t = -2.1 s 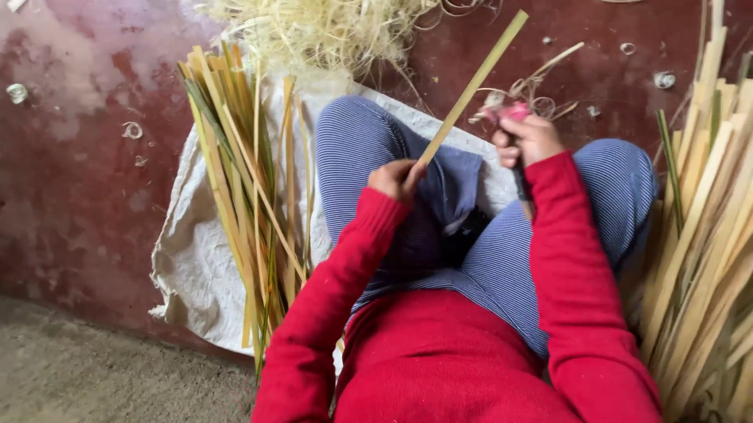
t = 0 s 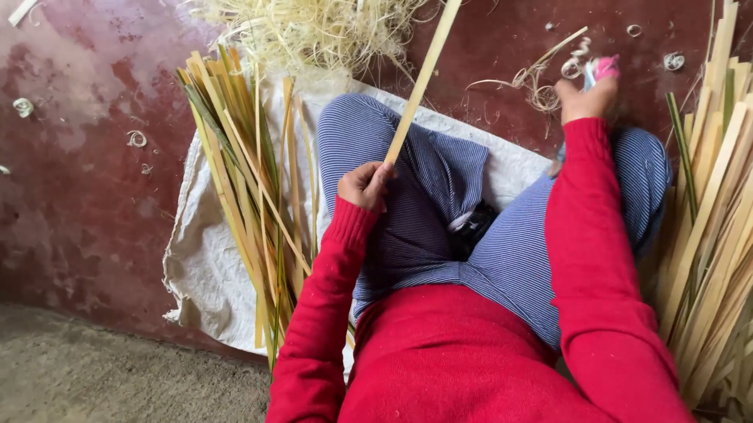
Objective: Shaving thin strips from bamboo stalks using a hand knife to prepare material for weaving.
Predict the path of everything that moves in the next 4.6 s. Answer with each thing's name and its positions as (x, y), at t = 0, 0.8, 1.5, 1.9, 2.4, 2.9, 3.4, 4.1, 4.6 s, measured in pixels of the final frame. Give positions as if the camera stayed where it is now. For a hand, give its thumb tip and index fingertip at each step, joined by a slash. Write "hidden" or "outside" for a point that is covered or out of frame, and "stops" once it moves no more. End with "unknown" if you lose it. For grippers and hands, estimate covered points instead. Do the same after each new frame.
long thin bamboo strip: (412, 108) (431, 85) (418, 81) (480, 78) (466, 137) (462, 72) (482, 110) (491, 81) (479, 136)
black-handled knife: (567, 143) (638, 107) (494, 68) (489, 161) (544, 138) (545, 129) (564, 113) (522, 148) (619, 88)
left hand: (389, 163)/(394, 174) (402, 144)/(404, 162) (394, 134)/(399, 147) (445, 121)/(442, 131) (432, 167)/(433, 174) (428, 127)/(432, 138) (444, 150)/(448, 159) (445, 135)/(450, 142) (422, 181)/(426, 190)
right hand: (573, 78)/(593, 58) (638, 54)/(655, 41) (495, 0)/(491, 3) (461, 113)/(463, 118) (515, 91)/(512, 78) (518, 65)/(521, 76) (544, 52)/(555, 63) (493, 96)/(500, 104) (636, 17)/(629, 24)

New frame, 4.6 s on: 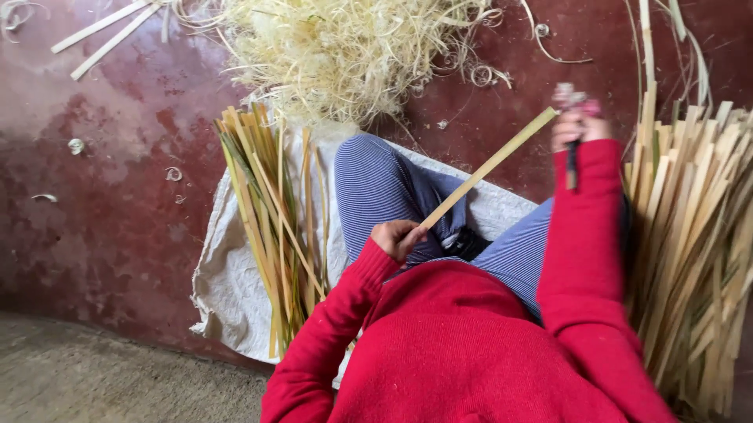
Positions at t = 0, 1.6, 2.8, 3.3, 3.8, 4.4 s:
long thin bamboo strip: (465, 188) (324, 175) (578, 161) (483, 79) (468, 52) (517, 91)
black-handled knife: (572, 150) (533, 194) (574, 200) (532, 216) (528, 205) (499, 216)
left hand: (421, 222)/(423, 230) (345, 140)/(349, 132) (395, 149)/(379, 121) (490, 166)/(479, 142) (435, 109)/(429, 110) (464, 163)/(469, 166)
right hand: (581, 100)/(576, 104) (569, 122)/(513, 121) (572, 149)/(581, 144) (573, 137)/(513, 200) (523, 162)/(514, 160) (478, 166)/(476, 179)

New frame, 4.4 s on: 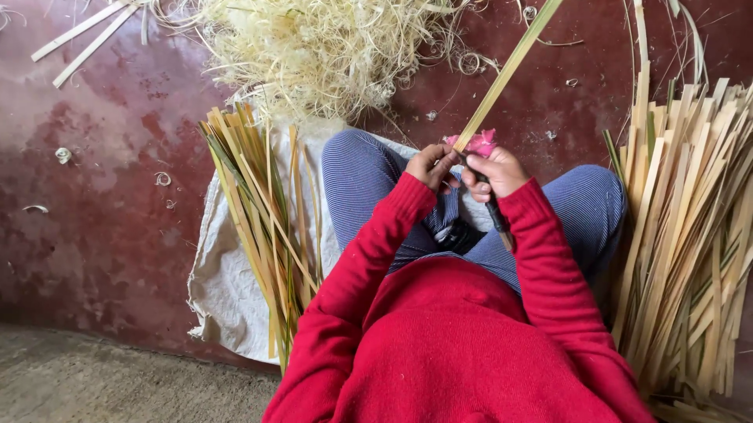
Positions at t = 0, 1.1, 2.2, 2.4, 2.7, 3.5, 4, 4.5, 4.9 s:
long thin bamboo strip: (504, 76) (522, 89) (499, 95) (498, 96) (497, 94) (485, 99) (493, 99) (487, 115) (484, 96)
black-handled knife: (491, 206) (508, 195) (492, 208) (493, 207) (495, 200) (483, 206) (486, 198) (507, 163) (479, 193)
left hand: (453, 153)/(460, 156) (472, 164)/(467, 180) (461, 172)/(456, 173) (463, 172)/(456, 172) (465, 167)/(457, 172) (451, 176)/(451, 179) (455, 169)/(449, 180) (443, 186)/(445, 193) (436, 169)/(441, 172)
right hand: (468, 156)/(466, 169) (478, 153)/(482, 164) (460, 166)/(461, 169) (462, 166)/(462, 173) (464, 161)/(465, 169) (449, 169)/(451, 170) (454, 163)/(454, 167) (485, 127)/(488, 126) (449, 157)/(445, 153)

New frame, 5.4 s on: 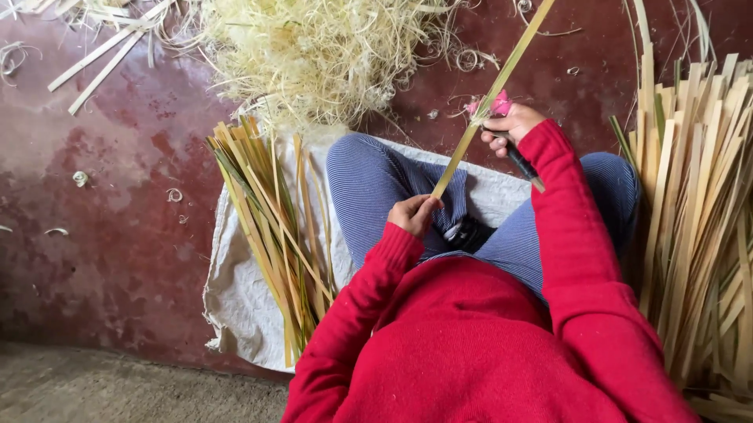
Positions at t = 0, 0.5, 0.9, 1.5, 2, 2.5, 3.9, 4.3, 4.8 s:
long thin bamboo strip: (492, 96) (482, 158) (484, 145) (474, 129) (458, 153) (428, 128) (430, 114) (431, 115) (461, 121)
black-handled knife: (513, 152) (562, 123) (563, 127) (503, 185) (542, 127) (524, 144) (503, 192) (504, 194) (486, 204)
left hand: (436, 200)/(440, 201) (419, 248)/(425, 254) (426, 234)/(426, 231) (441, 189)/(445, 202) (422, 213)/(426, 227) (404, 188)/(409, 198) (408, 171)/(410, 185) (410, 171)/(411, 186) (433, 171)/(432, 183)
right hand: (479, 126)/(479, 123) (533, 90)/(536, 89) (545, 82)/(548, 79) (463, 154)/(470, 161) (511, 88)/(512, 84) (518, 85)/(502, 106) (492, 160)/(494, 164) (492, 160)/(493, 165) (460, 162)/(460, 164)

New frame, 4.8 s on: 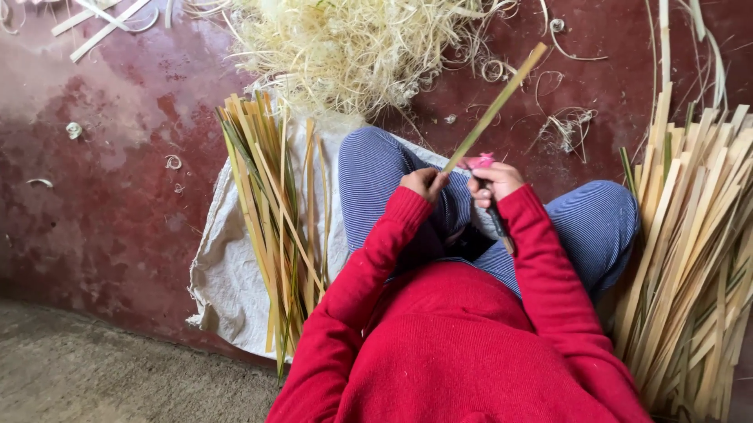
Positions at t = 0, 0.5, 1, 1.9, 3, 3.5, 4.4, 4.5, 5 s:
long thin bamboo strip: (480, 127) (490, 155) (478, 174) (475, 158) (467, 166) (457, 186) (417, 210) (401, 209) (477, 68)
black-handled knife: (492, 213) (522, 186) (561, 164) (514, 193) (511, 204) (514, 189) (569, 165) (562, 134) (522, 216)
left hand: (445, 173)/(442, 185) (453, 193)/(451, 201) (437, 218)/(433, 228) (443, 200)/(448, 212) (447, 189)/(450, 200) (444, 202)/(447, 215) (408, 218)/(403, 231) (413, 206)/(398, 217) (447, 144)/(438, 128)
right hand: (472, 168)/(472, 170) (495, 152)/(491, 140) (550, 126)/(559, 126) (495, 148)/(500, 156) (488, 156)/(486, 158) (484, 156)/(483, 154) (560, 110)/(552, 104) (535, 141)/(534, 121) (493, 179)/(501, 180)

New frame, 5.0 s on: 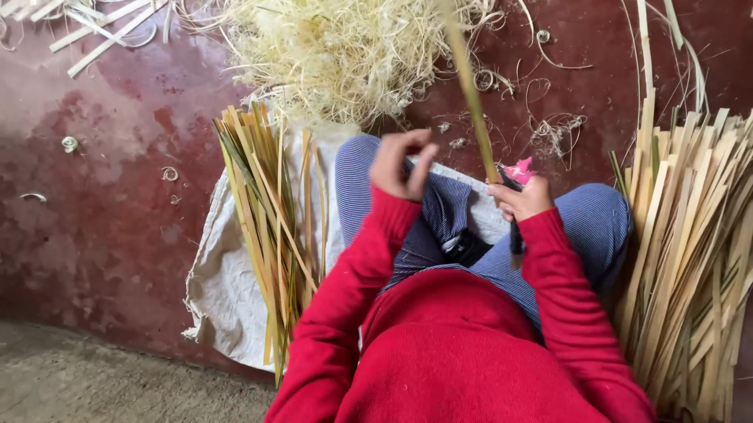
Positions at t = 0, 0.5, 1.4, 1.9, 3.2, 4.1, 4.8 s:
long thin bamboo strip: (467, 82) (492, 102) (552, 119) (582, 128) (423, 152) (405, 206) (404, 215)
black-handled knife: (515, 223) (507, 213) (523, 197) (570, 177) (523, 211) stops
left hand: (440, 155)/(431, 139) (470, 177)/(465, 166) (463, 198)/(466, 192) (420, 223)/(423, 223) (447, 153)/(440, 144) (456, 193)/(445, 189) (447, 202)/(439, 200)
right hand: (485, 188)/(494, 189) (510, 168)/(498, 166) (515, 164)/(504, 146) (586, 136)/(589, 140) (543, 158)/(528, 180) (514, 154)/(512, 170) (513, 159)/(512, 174)

